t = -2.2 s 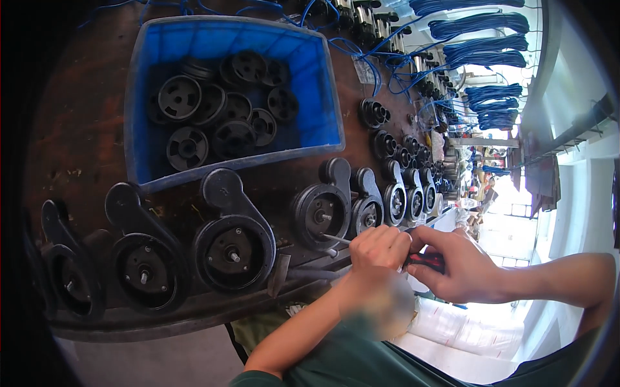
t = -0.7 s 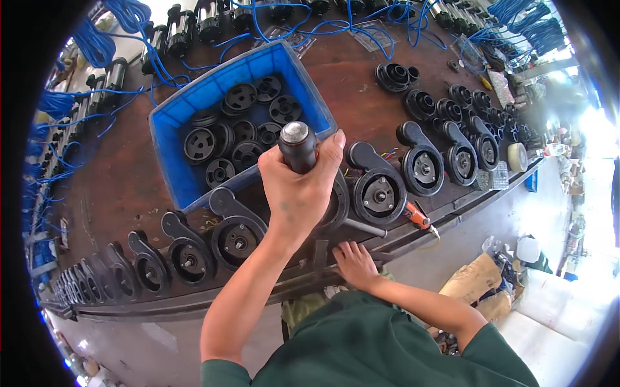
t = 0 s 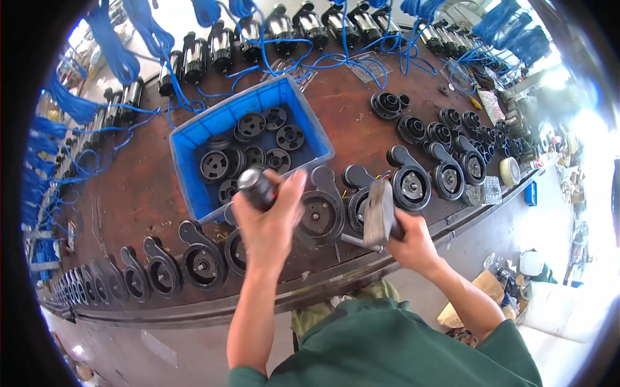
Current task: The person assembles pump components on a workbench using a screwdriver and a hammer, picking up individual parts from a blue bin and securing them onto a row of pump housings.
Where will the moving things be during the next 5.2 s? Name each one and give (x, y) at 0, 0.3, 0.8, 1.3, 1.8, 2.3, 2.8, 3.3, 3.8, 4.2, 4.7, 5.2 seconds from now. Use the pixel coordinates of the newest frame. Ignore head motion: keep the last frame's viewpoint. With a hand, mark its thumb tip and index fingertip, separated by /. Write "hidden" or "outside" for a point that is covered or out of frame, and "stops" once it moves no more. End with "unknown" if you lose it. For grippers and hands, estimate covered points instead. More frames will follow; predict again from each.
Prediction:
screwdriver with black and red handle: (262, 196) (300, 192) (289, 239) (278, 282) (301, 279) outside outside outside (395, 327) (359, 283) (293, 256) (271, 242)
steel hammer with black handle: (387, 221) (375, 275) (393, 313) (408, 325) (402, 275) (391, 256) (390, 250) (383, 243) (391, 243) (397, 258) (389, 254) (383, 248)
pump with black housing and steel body: (318, 215) (309, 215) (317, 245) (296, 301) (315, 291) (310, 299) (310, 299) (310, 299) (310, 299) (310, 299) (296, 285) (282, 275)
left hand: (299, 175)/(287, 197) (292, 202)/(288, 196) (297, 251)/(290, 249) (282, 292)/(272, 288) (309, 281)/(296, 282) outside outside outside (434, 302)/(408, 306) (380, 279)/(365, 287) (307, 258)/(292, 256) (279, 248)/(269, 255)
right hand: (380, 235)/(384, 226) (365, 285)/(372, 278) (386, 320)/(394, 314) (401, 331)/(404, 319) (397, 280)/(405, 274) (390, 261)/(397, 257) (386, 257)/(394, 253) (379, 251)/(388, 243) (385, 249)/(393, 244) (389, 260)/(397, 255) (384, 258)/(392, 254) (381, 256)/(389, 248)

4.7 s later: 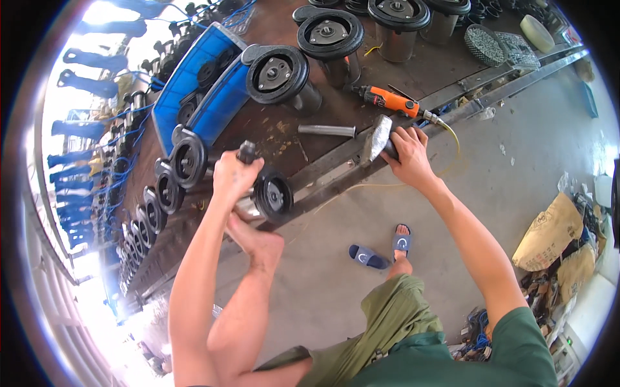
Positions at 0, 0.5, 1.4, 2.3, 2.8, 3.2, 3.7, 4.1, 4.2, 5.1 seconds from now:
screwdriver with black and red handle: (245, 160) (230, 153) (252, 126) (259, 153) (341, 178) (334, 171) (325, 161) (320, 169) (316, 168) (324, 185)
steel hammer with black handle: (387, 144) (379, 140) (390, 145) (395, 151) (400, 147) (401, 147) (422, 147) (379, 131) (394, 123) (396, 165)
left hand: (260, 159)/(250, 162) (242, 159)/(233, 168) (284, 120)/(268, 125) (287, 133)/(281, 157) (361, 157)/(354, 163) (349, 155)/(344, 152) (343, 153)/(331, 144) (331, 153)/(320, 151) (330, 153)/(319, 150) (332, 153)/(327, 170)
right hand: (384, 153)/(394, 146) (378, 150)/(387, 138) (390, 154)/(398, 143) (394, 159)/(400, 146) (398, 159)/(402, 144) (399, 161)/(401, 145) (407, 162)/(418, 169) (366, 155)/(381, 149) (374, 148)/(389, 154) (384, 172)/(400, 186)

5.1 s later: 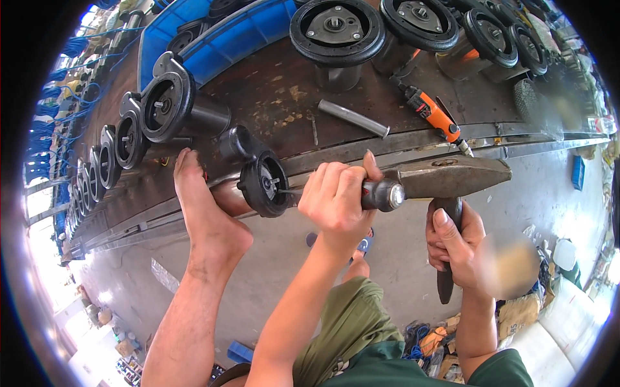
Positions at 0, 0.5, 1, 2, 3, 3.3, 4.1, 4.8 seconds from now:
screwdriver with black and red handle: (349, 193) (346, 189) (350, 174) (352, 201) (343, 200) (340, 214) (332, 219) (326, 198)
steel hammer with black handle: (447, 203) (451, 206) (442, 206) (432, 210) (458, 251) (432, 267) (434, 225) (482, 113)
left hand: (369, 156)/(360, 177) (362, 153)/(357, 172) (372, 168)/(365, 161) (375, 208)/(370, 196) (369, 202)/(368, 196) (368, 193)/(364, 210) (359, 205)/(356, 218) (361, 193)/(355, 190)
right hand: (436, 209)/(437, 224) (442, 212)/(440, 227) (432, 210)/(431, 225) (424, 213)/(423, 227) (424, 268)/(426, 253) (418, 279)/(421, 265) (421, 238)/(427, 231) (343, 206)/(352, 172)

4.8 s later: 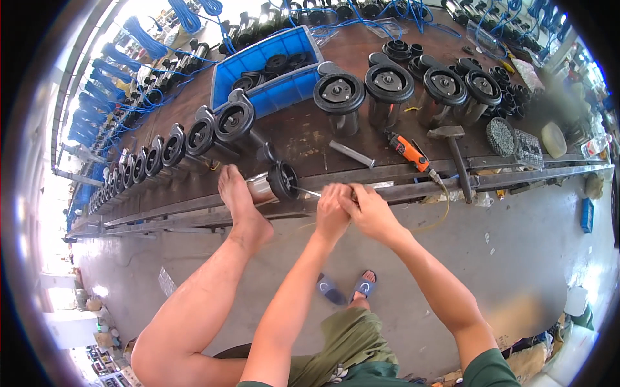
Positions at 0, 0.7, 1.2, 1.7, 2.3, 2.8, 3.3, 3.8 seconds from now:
screwdriver with black and red handle: (331, 198) (341, 198) (324, 133) (293, 133) (301, 144) (304, 135) (298, 137) (299, 129)
pump with black housing and steel body: (274, 183) (284, 188) (294, 159) (269, 153) stops
left hand: (356, 199)/(352, 194) (289, 165)/(279, 169) (266, 157)/(272, 156) (270, 163)/(246, 153) (316, 161)/(306, 138) (317, 158)/(309, 136) stops
right hand: (341, 202)/(352, 185) (348, 206)/(350, 196) (338, 140)/(340, 127) (295, 143)/(296, 127) (279, 146)/(298, 123) (276, 131)/(299, 142) (272, 134)/(290, 132) (285, 121)/(281, 117)

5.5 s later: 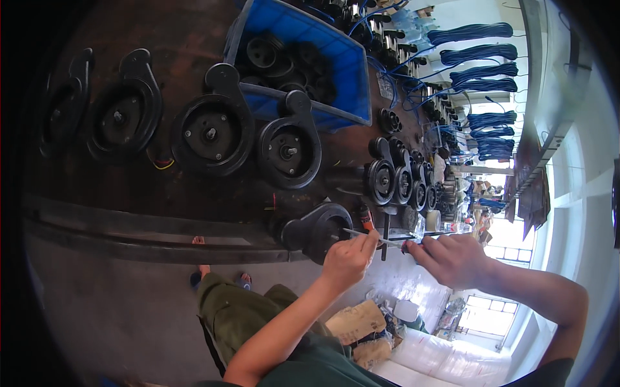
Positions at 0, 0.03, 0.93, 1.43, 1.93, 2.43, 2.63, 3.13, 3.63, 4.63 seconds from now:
screwdriver with black and red handle: (403, 246) (402, 246) (404, 243) (413, 244) (413, 241) (367, 203) (365, 212) (371, 215) (447, 252) (359, 212)
left hand: (370, 246)/(375, 233) (370, 245)/(374, 232) (365, 241)/(367, 227) (374, 246)/(387, 226) (375, 234)/(381, 227) (349, 220)/(349, 219) (341, 227)/(346, 218) (348, 231)/(355, 224) (327, 228)/(326, 225) (320, 232)/(321, 227)
right hand: (425, 257)/(415, 242) (424, 258)/(415, 242) (436, 265)/(428, 242) (435, 264)/(431, 255) (444, 261)/(434, 257) (415, 243)/(422, 218) (416, 250)/(422, 222) (414, 250)/(421, 225) (450, 249)/(463, 239) (400, 220)/(402, 220)

